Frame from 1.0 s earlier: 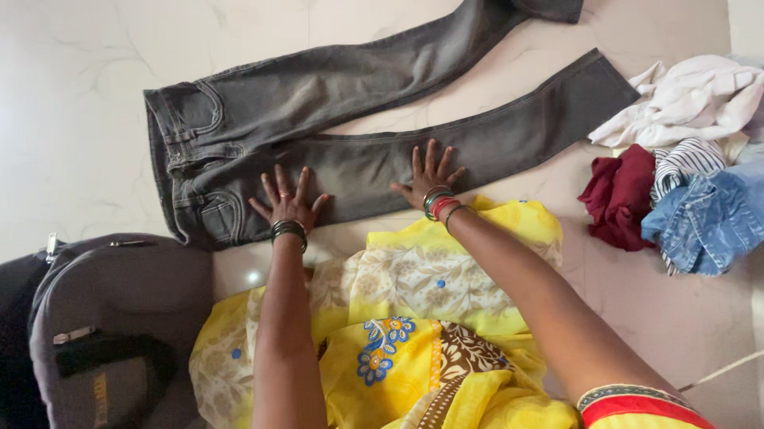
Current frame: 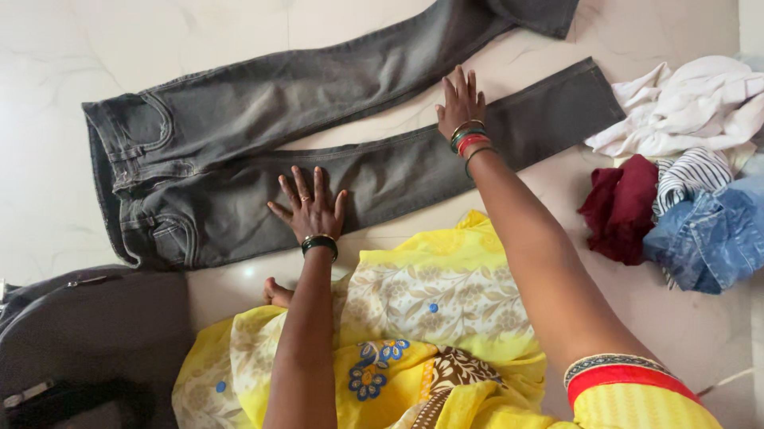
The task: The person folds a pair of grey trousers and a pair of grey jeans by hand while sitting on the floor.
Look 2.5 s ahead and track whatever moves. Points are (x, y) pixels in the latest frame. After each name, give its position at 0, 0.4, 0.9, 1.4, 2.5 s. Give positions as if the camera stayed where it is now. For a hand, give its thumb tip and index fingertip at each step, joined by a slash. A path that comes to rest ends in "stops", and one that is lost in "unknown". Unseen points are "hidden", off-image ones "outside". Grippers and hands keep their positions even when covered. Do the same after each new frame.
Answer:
grey jeans: (316, 161) (320, 154) (312, 131) hidden (306, 136)
left hand: (343, 191)/(317, 167) (342, 190)/(315, 164) (327, 166)/(305, 137) (328, 168)/(306, 139) (325, 171)/(304, 144)
right hand: (440, 109)/(446, 78) (431, 119)/(450, 96) (494, 75)/(501, 54) unknown

